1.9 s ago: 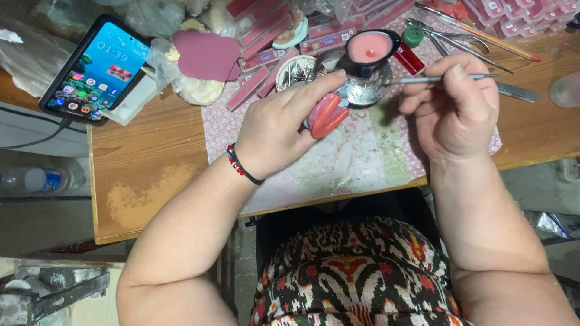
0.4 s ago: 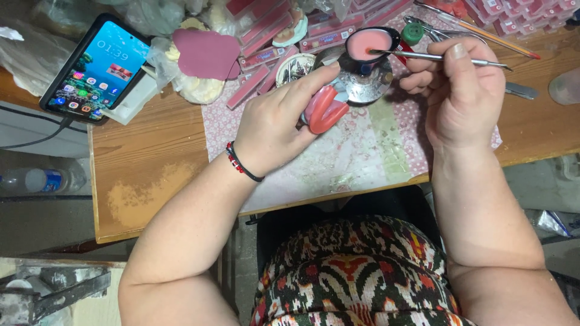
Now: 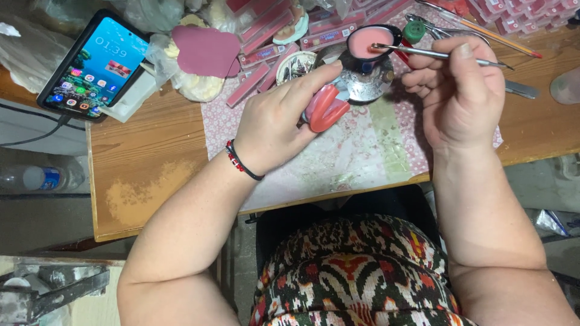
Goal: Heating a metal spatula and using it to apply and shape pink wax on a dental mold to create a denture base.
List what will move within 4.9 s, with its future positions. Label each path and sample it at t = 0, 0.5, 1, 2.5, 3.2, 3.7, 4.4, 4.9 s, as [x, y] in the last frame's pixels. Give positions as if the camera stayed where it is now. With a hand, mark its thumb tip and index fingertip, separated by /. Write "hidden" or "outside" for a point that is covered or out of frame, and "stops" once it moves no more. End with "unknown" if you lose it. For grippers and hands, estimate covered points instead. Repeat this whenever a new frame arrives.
dental mold with pink wax rim: [326, 109] [331, 115] [330, 115] [330, 114] [321, 112] [319, 89] [325, 101] [325, 106]
metal wax spatula: [441, 56] [412, 94] [414, 92] [414, 91] [450, 51] [444, 59] [433, 83] [398, 116]
left hand: [331, 110]/[335, 72] [338, 116]/[347, 80] [342, 118]/[346, 82] [328, 107]/[343, 79] [337, 122]/[323, 74] [321, 118]/[320, 50] [324, 127]/[336, 65] [312, 125]/[335, 72]
right hand: [458, 47]/[441, 48] [411, 85]/[403, 89] [418, 86]/[410, 88] [421, 82]/[411, 86] [474, 41]/[449, 44] [460, 45]/[436, 50] [448, 73]/[421, 78] [396, 121]/[382, 114]

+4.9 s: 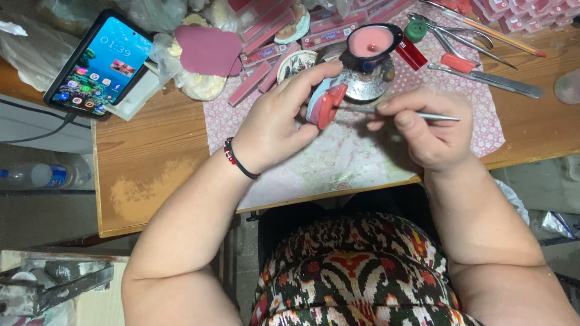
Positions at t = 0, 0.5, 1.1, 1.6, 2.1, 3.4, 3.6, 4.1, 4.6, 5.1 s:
dental mold with pink wax rim: [326, 102] [325, 100] [316, 105] [315, 97] [316, 102] [315, 103] [315, 98] [318, 101] [320, 107] [320, 107]
metal wax spatula: [399, 112] [397, 112] [444, 57] [437, 60] [431, 82] [440, 59] [439, 59] [445, 69] [389, 117] [383, 123]
left hand: [313, 122]/[336, 68] [315, 125]/[336, 66] [325, 132]/[324, 74] [318, 127]/[325, 54] [314, 130]/[331, 66] [321, 126]/[327, 70] [326, 132]/[324, 62] [319, 125]/[324, 69] [316, 124]/[327, 75] [318, 120]/[327, 74]
right hand: [397, 117]/[383, 110] [397, 115]/[383, 107] [464, 49]/[441, 47] [453, 48]/[432, 51] [447, 76]/[423, 75] [461, 50]/[437, 50] [458, 47]/[436, 51] [462, 59]/[435, 62] [388, 123]/[376, 115] [383, 131]/[373, 121]

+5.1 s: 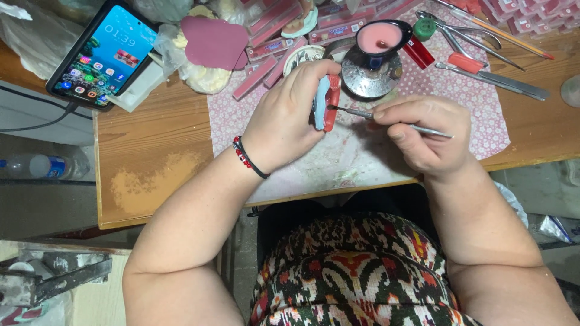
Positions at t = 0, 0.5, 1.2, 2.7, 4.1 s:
dental mold with pink wax rim: [327, 103] [323, 92] [328, 98] [326, 93] [328, 90]
metal wax spatula: [391, 120] [450, 56] [442, 79] [447, 55] [410, 116]
left hand: [324, 116]/[336, 70] [331, 125]/[329, 57] [324, 120]/[332, 65] [333, 125]/[328, 62] [311, 112]/[332, 61]
right hand: [391, 128]/[381, 119] [471, 46]/[450, 50] [458, 71]/[435, 74] [468, 44]/[448, 49] [405, 121]/[394, 113]

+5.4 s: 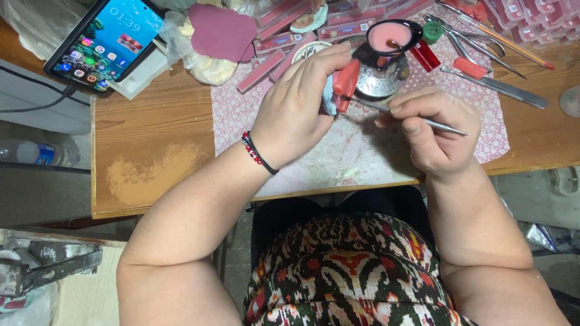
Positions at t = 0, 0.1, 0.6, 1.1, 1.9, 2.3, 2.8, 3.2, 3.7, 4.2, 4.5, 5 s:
dental mold with pink wax rim: [341, 88] [342, 88] [339, 85] [339, 86] [340, 88] [340, 88] [332, 77] [322, 59] [329, 61] [328, 60] [330, 61] [331, 71]
metal wax spatula: [404, 116] [406, 116] [450, 96] [463, 70] [414, 113] [446, 98] [490, 76] [465, 89] [441, 100] [437, 103] stops
flat-handled steel scalpel: [498, 87] [498, 87] [498, 87] [498, 87] [498, 87] [498, 87] [498, 87] [498, 87] [498, 87] [572, 63] [564, 80] [545, 91]
left hand: [316, 112]/[345, 61] [319, 111]/[346, 59] [319, 110]/[344, 54] [328, 110]/[342, 52] [327, 113]/[344, 55] [332, 114]/[343, 54] [339, 107]/[336, 42] [336, 104]/[317, 17] [340, 106]/[329, 26] [340, 104]/[328, 24] [342, 102]/[331, 25] [347, 108]/[333, 30]
right hand: [408, 119]/[398, 111] [409, 117]/[397, 109] [450, 98]/[436, 91] [484, 62]/[467, 62] [416, 116]/[405, 109] [444, 101]/[433, 93] [489, 65]/[478, 66] [466, 102]/[466, 95] [439, 105]/[433, 96] [519, 85]/[516, 79] [501, 105]/[491, 89] [504, 95]/[488, 84]

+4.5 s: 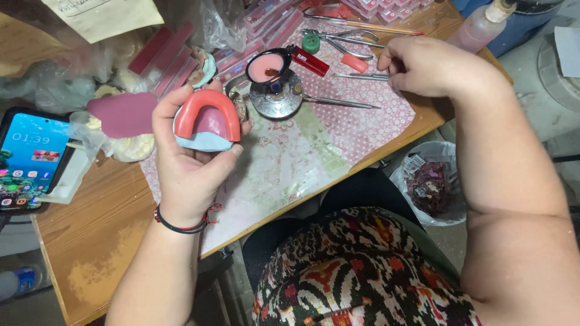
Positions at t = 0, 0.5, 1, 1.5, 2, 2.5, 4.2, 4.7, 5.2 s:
dental mold with pink wax rim: [207, 120] [210, 129] [220, 184] [219, 202] [222, 201] [225, 197] [212, 198] stops
flat-handled steel scalpel: [385, 73] [381, 76] [321, 132] [226, 221] [223, 218] [232, 209] hidden hidden [219, 216]
left hand: [239, 147]/[189, 95] [245, 151]/[190, 101] [250, 204]/[200, 164] [248, 223]/[202, 178] [251, 222]/[203, 177] [254, 218]/[208, 176] [242, 218]/[196, 179] [244, 215]/[196, 180] [243, 218]/[201, 178]
right hand: [397, 82]/[384, 71] [395, 74]/[380, 69] [313, 155]/[295, 147] [252, 211]/[280, 180] [252, 211]/[280, 178] [258, 204]/[285, 177] unknown

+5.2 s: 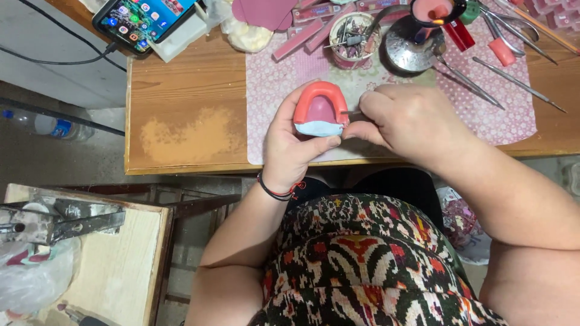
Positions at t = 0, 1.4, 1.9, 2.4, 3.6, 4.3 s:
dental mold with pink wax rim: [320, 109] [325, 113] [325, 113] [320, 114] [304, 113] [309, 115]
flat-handled steel scalpel: [355, 112] hidden [473, 4] hidden hidden [353, 119]
left hand: [339, 139]/[315, 85] [346, 140]/[315, 88] [346, 141]/[317, 91] [345, 137]/[312, 83] [334, 130]/[288, 82] [334, 125]/[291, 81]

